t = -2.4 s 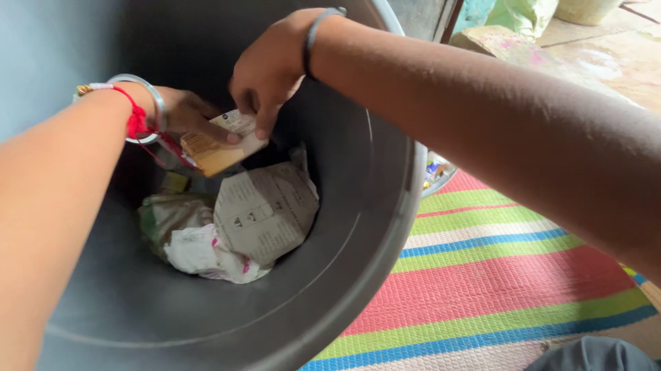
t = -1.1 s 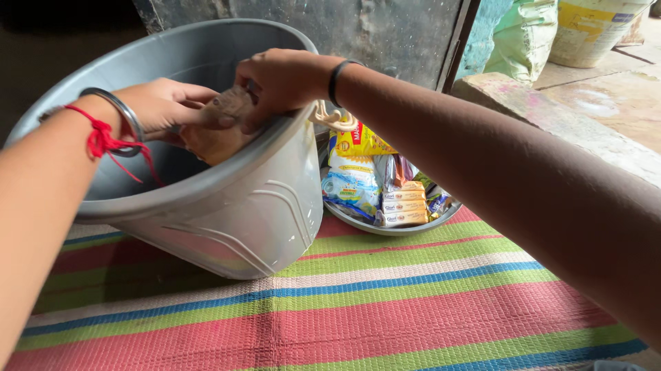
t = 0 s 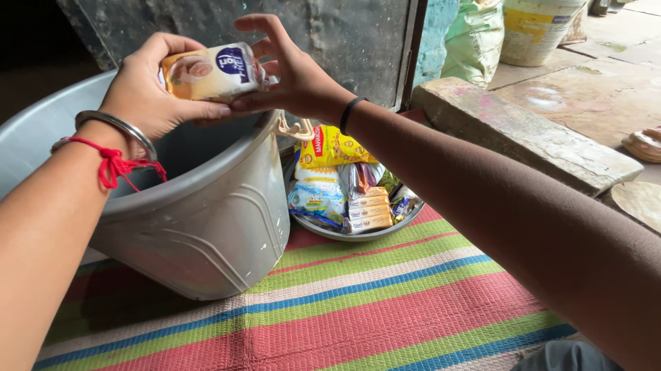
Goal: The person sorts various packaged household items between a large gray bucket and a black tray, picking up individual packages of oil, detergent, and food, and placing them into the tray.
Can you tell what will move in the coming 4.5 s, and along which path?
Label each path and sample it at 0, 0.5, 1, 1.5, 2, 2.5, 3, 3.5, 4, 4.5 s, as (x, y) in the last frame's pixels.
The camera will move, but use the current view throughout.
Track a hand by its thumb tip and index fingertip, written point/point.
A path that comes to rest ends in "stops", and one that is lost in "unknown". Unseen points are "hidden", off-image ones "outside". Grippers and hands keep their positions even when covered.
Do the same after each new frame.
white and orange Glori soap pack: (212, 74) (295, 54) (374, 81) (406, 143) (414, 182) (416, 188) (404, 184) (409, 182) (408, 184) (407, 178)
left hand: (224, 112)/(203, 56) (305, 95)/(276, 33) (371, 113)/(354, 62) (409, 168)/(392, 129) (421, 204)/(400, 175) (428, 199)/(400, 187) (417, 198)/(394, 189) (409, 199)/(402, 190) (417, 202)/(395, 188) (419, 198)/(389, 168)
right hand: (241, 110)/(244, 38) (318, 92)/(318, 37) (387, 112)/(389, 69) (420, 164)/(418, 136) (428, 198)/(429, 172) (428, 200)/(434, 186) (413, 200)/(414, 180) (414, 199)/(419, 175) (423, 194)/(418, 177) (417, 194)/(421, 172)

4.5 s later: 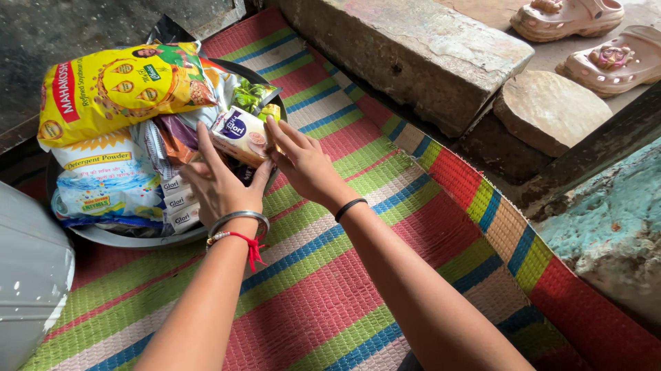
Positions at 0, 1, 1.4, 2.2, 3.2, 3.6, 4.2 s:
left hand: (271, 168)/(197, 125) (263, 172)/(203, 129) (261, 177)/(199, 133) (257, 174)/(217, 133) (244, 168)/(193, 129) (252, 170)/(216, 131) (226, 190)/(199, 149)
right hand: (271, 159)/(267, 119) (259, 164)/(266, 121) (258, 166)/(273, 126) (256, 160)/(269, 130) (248, 156)/(276, 121) (254, 167)/(251, 120) (230, 188)/(220, 160)

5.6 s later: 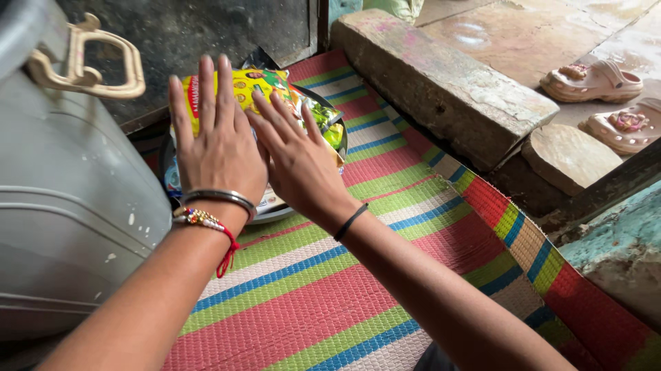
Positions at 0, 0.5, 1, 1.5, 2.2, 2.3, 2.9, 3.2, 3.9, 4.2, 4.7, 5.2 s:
large gray plastic bucket: (67, 180) (67, 180) (67, 180) (67, 180) outside outside outside outside outside hidden hidden hidden
left hand: (246, 124)/(229, 88) outside outside outside outside outside outside outside/(8, 186) outside outside outside outside
right hand: (259, 149)/(248, 109) (19, 38)/outside outside outside outside outside outside outside/(12, 328) (7, 307)/(33, 272) outside outside outside

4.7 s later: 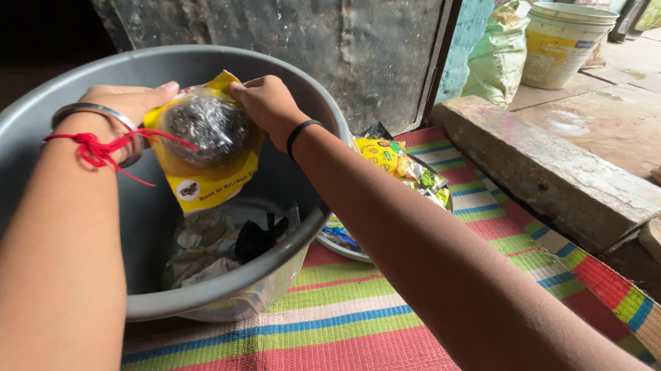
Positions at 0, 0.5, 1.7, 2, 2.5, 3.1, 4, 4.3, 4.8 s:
steel scrubber on yellow card: (207, 139) (214, 106) (234, 101) (229, 98) (228, 94) (235, 123) (240, 87) (254, 62) (354, 49)
left hand: (178, 88)/(172, 101) (181, 64)/(172, 73) (216, 70)/(225, 54) (205, 62)/(215, 62) (217, 51)/(217, 35) (222, 80)/(231, 84) (225, 22)/(216, 63) outside/(215, 24) outside/(311, 10)
right hand: (232, 86)/(231, 95) (223, 68)/(226, 90) (222, 81)/(244, 76) (213, 86)/(231, 80) (217, 73)/(255, 66) (209, 143)/(273, 106) (229, 82)/(258, 83) (247, 40)/(263, 49) (370, 24)/(363, 41)

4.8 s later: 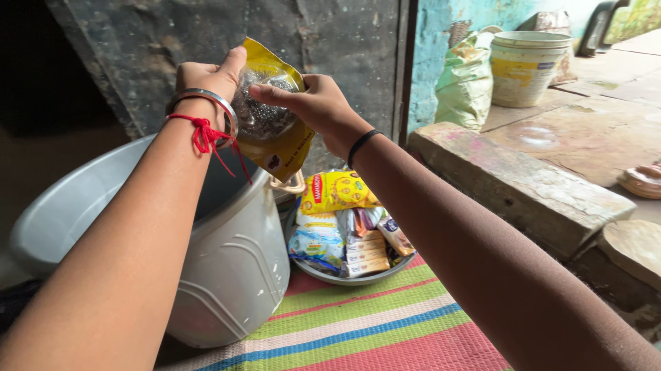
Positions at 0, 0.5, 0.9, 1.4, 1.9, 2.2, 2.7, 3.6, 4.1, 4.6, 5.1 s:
steel scrubber on yellow card: (268, 108) (346, 126) (377, 167) (369, 237) (354, 253) (358, 250) (352, 238) (350, 239) (351, 237) (350, 235) (344, 236)
left hand: (243, 46)/(236, 80) (335, 73)/(319, 97) (368, 127)/(356, 149) (356, 207)/(344, 220) (326, 238)/(328, 247) (330, 246)/(323, 246) (324, 241)/(329, 218) (339, 265)/(334, 217) (335, 261)/(336, 216) (339, 261)/(332, 215) (321, 258)/(318, 228)
right hand: (258, 95)/(272, 102) (358, 114)/(359, 120) (392, 159)/(391, 160) (381, 227)/(379, 225) (378, 255)/(386, 242) (384, 256)/(389, 244) (371, 269)/(381, 239) (377, 256)/(375, 239) (379, 251)/(377, 236) (379, 249)/(377, 232) (383, 246)/(379, 241)

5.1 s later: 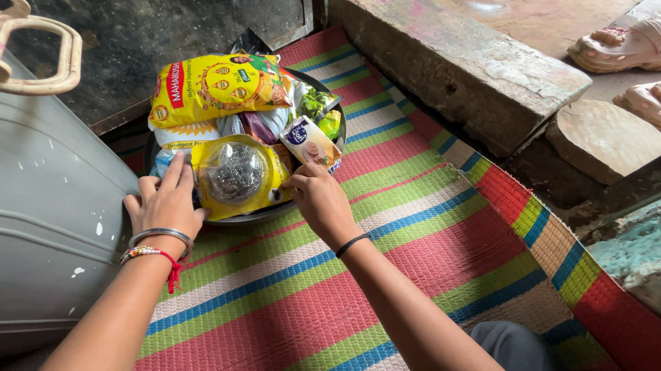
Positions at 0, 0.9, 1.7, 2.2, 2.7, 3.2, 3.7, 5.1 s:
steel scrubber on yellow card: (237, 176) (240, 179) (219, 198) (219, 198) (219, 198) (219, 198) hidden hidden
large gray plastic bucket: (57, 211) (57, 211) (57, 211) (57, 211) (57, 211) outside outside outside
left hand: (200, 216)/(188, 169) (212, 215)/(226, 156) (223, 205)/(186, 153) (24, 167)/outside unknown
right hand: (291, 191)/(286, 184) (282, 201)/(279, 199) (253, 203)/(224, 169) (110, 210)/(18, 135) unknown

